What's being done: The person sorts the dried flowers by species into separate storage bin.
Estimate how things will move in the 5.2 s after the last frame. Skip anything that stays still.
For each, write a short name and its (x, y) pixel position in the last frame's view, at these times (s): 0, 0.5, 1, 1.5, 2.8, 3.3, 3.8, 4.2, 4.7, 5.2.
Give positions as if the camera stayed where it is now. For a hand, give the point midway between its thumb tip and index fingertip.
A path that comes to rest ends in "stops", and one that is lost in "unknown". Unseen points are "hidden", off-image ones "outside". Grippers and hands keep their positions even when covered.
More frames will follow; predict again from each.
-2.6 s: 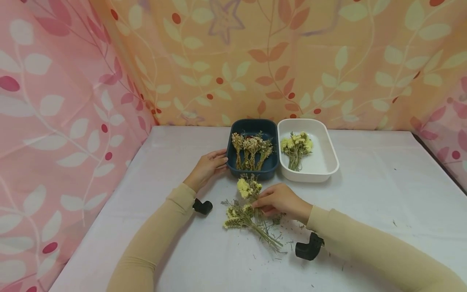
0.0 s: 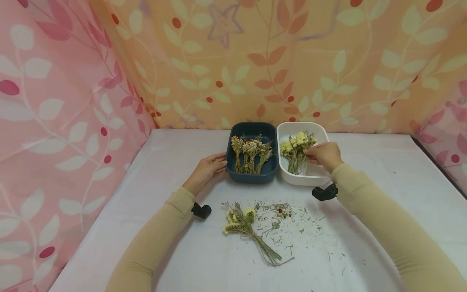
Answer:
yellow dried flower bunch with long green stems: (247, 228) (247, 228) (247, 228) (247, 228) (247, 229) (261, 203) (271, 178) (280, 170) (296, 154) (301, 145)
right hand: (305, 151) (305, 156) (282, 168) (263, 214) (251, 238) (263, 210) (273, 186) (282, 176) (295, 157) (301, 146)

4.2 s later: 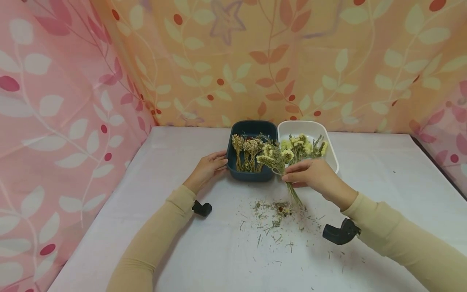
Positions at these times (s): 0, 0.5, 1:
yellow dried flower bunch with long green stems: (282, 169) (297, 153) (302, 144)
right hand: (283, 175) (297, 156) (302, 145)

